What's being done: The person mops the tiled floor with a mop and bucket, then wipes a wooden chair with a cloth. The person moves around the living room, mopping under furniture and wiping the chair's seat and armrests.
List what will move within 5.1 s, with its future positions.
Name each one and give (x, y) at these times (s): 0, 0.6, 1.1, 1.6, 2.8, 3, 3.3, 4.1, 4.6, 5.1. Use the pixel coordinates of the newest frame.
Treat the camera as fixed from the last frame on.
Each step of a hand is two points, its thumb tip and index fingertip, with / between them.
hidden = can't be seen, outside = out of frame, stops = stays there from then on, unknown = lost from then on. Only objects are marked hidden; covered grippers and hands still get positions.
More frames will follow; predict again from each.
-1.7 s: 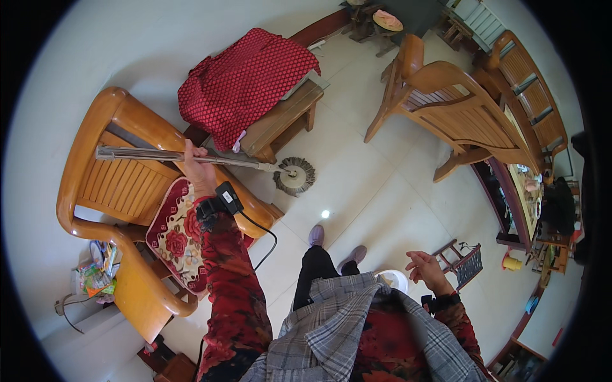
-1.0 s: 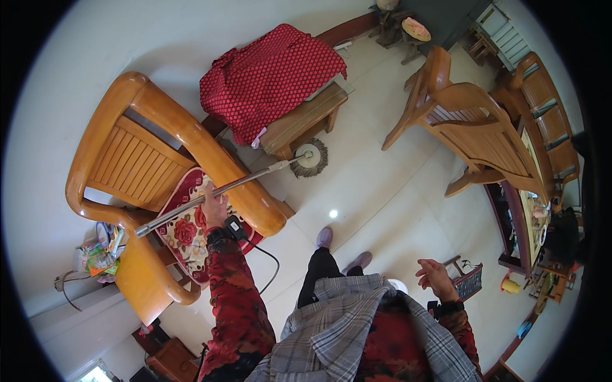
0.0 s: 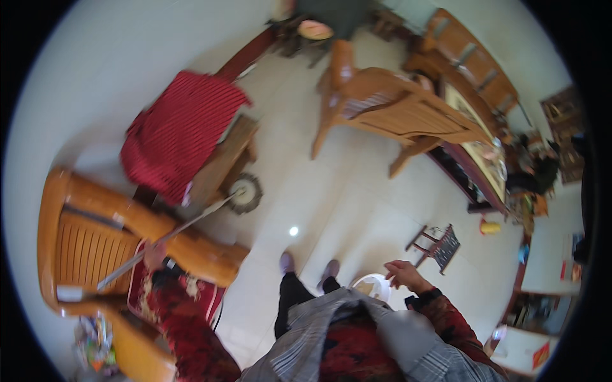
spin mop with metal handle: (191, 221) (199, 218) (275, 205) (268, 188) stops
pink wiping cloth: hidden hidden (466, 140) (466, 140) (458, 127) (453, 127) (454, 129) (486, 126) (475, 122) (471, 118)
left hand: (144, 238)/(150, 239) (157, 239)/(159, 242) (263, 203)/(264, 207) (432, 146)/(430, 145) (466, 134)/(464, 119) (465, 135)/(463, 119) (465, 133)/(464, 119) (470, 136)/(470, 118) (470, 129)/(464, 115) (466, 122)/(461, 117)
right hand: (388, 265)/(385, 268) (404, 276)/(400, 278) (421, 289)/(417, 295) (409, 295)/(404, 304) (455, 138)/(456, 130) (450, 136)/(451, 127) (450, 132)/(449, 131) (477, 140)/(477, 125) (479, 120)/(477, 108) (483, 132)/(480, 129)

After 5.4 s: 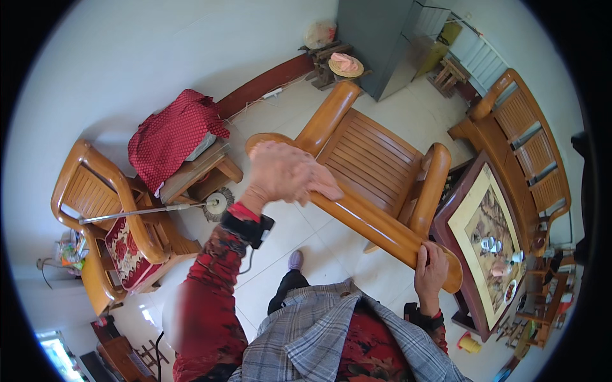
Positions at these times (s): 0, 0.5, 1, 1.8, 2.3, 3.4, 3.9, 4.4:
pink wiping cloth: (306, 177) (328, 180) (422, 233) (322, 146) (510, 251) (290, 152) (414, 252) (281, 167)
left hand: (303, 172)/(304, 162) (320, 194)/(339, 185) (397, 241)/(412, 238) (318, 157)/(309, 168) (441, 262)/(435, 260) (294, 155)/(293, 152) (415, 257)/(413, 245) (290, 167)/(283, 148)
right hand: (424, 251)/(426, 246) (426, 249)/(430, 241) (447, 260)/(458, 247) (437, 253)/(453, 242) (437, 263)/(452, 250) (441, 258)/(465, 248) (442, 256)/(461, 244) (442, 255)/(461, 243)

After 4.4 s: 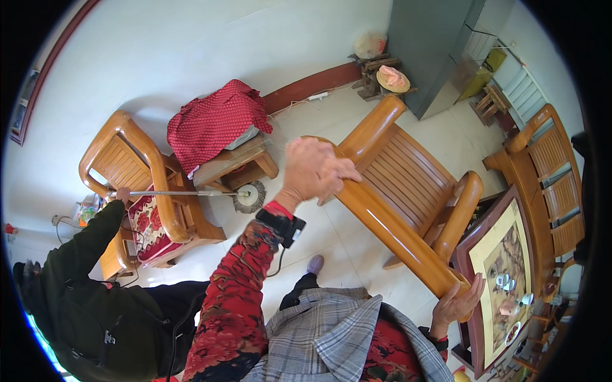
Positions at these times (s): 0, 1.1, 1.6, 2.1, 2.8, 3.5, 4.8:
pink wiping cloth: (330, 172) (435, 281) (344, 183) (422, 269) (418, 258) (402, 245) (428, 300)
left hand: (334, 173)/(330, 154) (450, 295)/(450, 278) (354, 178)/(349, 168) (435, 272)/(430, 264) (419, 263)/(418, 244) (414, 251)/(418, 252) (413, 270)/(434, 261)
right hand: (460, 282)/(480, 274) (468, 286)/(473, 270) (468, 292)/(474, 278) (475, 294)/(478, 279) (470, 311)/(485, 293) (458, 299)/(468, 283) (444, 322)/(460, 307)

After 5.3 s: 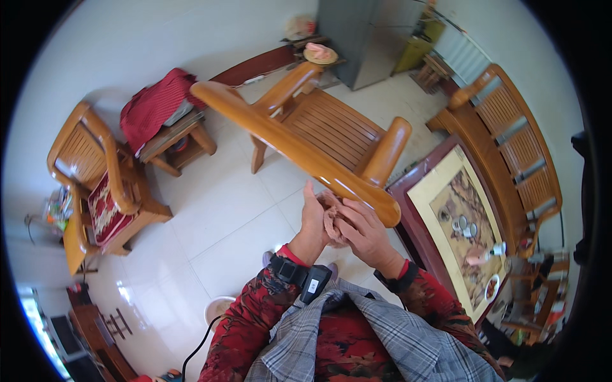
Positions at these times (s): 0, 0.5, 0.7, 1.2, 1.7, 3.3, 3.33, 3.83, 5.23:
pink wiping cloth: (333, 220) (271, 220) (251, 202) (252, 115) (207, 92) (405, 244) (409, 245) (381, 197) (389, 132)
left hand: (309, 181)/(337, 191) (295, 228)/(299, 197) (257, 190)/(263, 180) (246, 111)/(239, 112) (202, 83)/(208, 94) (400, 260)/(398, 261) (400, 259)/(399, 256) (337, 161)/(339, 147) (332, 170)/(317, 156)
right hand: (343, 232)/(338, 218) (298, 202)/(301, 186) (317, 189)/(317, 164) (350, 206)/(359, 178) (349, 205)/(358, 178) (388, 267)/(398, 235) (399, 261)/(404, 234) (381, 203)/(385, 190) (382, 137)/(385, 134)

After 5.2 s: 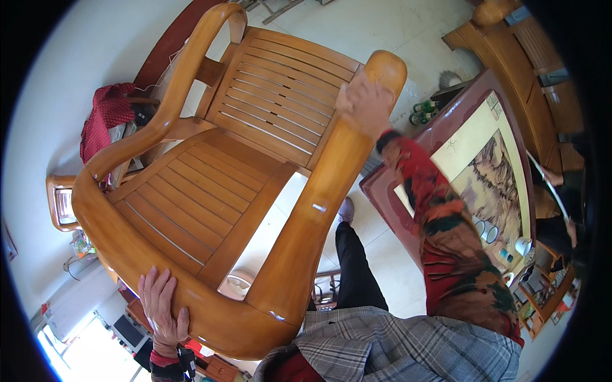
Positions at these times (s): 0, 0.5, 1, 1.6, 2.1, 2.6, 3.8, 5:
pink wiping cloth: (354, 98) (366, 80) (370, 133) (397, 78) (313, 234) (243, 183) (117, 195) (269, 156)
left hand: (185, 308)/(171, 280) (185, 307)/(171, 278) (185, 307)/(167, 277) (187, 312)/(167, 284) (187, 311)/(170, 282) (191, 311)/(174, 283) (195, 316)/(188, 293) (192, 315)/(187, 295)
right hand: (339, 112)/(345, 102) (356, 87)/(356, 79) (370, 121)/(379, 110) (386, 79)/(396, 69) (312, 249)/(313, 229) (239, 195)/(238, 188) (130, 204)/(124, 200) (258, 151)/(268, 157)

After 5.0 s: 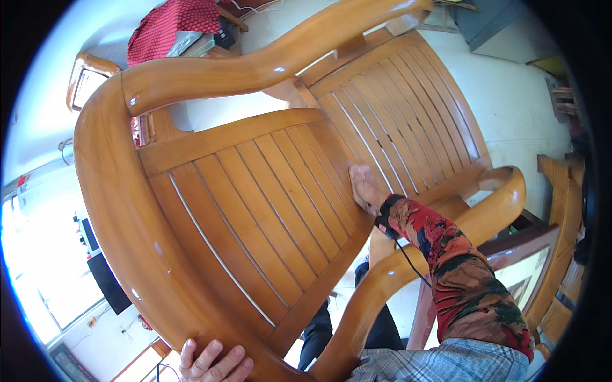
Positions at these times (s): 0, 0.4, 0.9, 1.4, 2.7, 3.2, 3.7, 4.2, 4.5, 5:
pink wiping cloth: (361, 180) (309, 240) (363, 211) (297, 278) (366, 333) (361, 349) (319, 351) (213, 293) (193, 283) (424, 255)
wooden armchair without cushion: (335, 158) (335, 158) (335, 158) (335, 158) (335, 158) (333, 145) (315, 144) (281, 142) (258, 155) (265, 174)
left hand: outside/(248, 360) (247, 380)/(237, 353) (243, 377)/(237, 352) (245, 375)/(239, 348) (243, 377)/(241, 380) (223, 346)/(213, 322) (196, 345)/(190, 323) (117, 245)/(121, 227) (103, 228)/(106, 211) (116, 250)/(98, 242)
right hand: (354, 169)/(357, 179) (306, 248)/(306, 245) (351, 205)/(352, 208) (292, 300)/(295, 266) (362, 340)/(356, 334) (361, 354)/(357, 338) (323, 362)/(315, 340) (203, 297)/(203, 285) (192, 287)/(189, 276) (414, 252)/(419, 246)

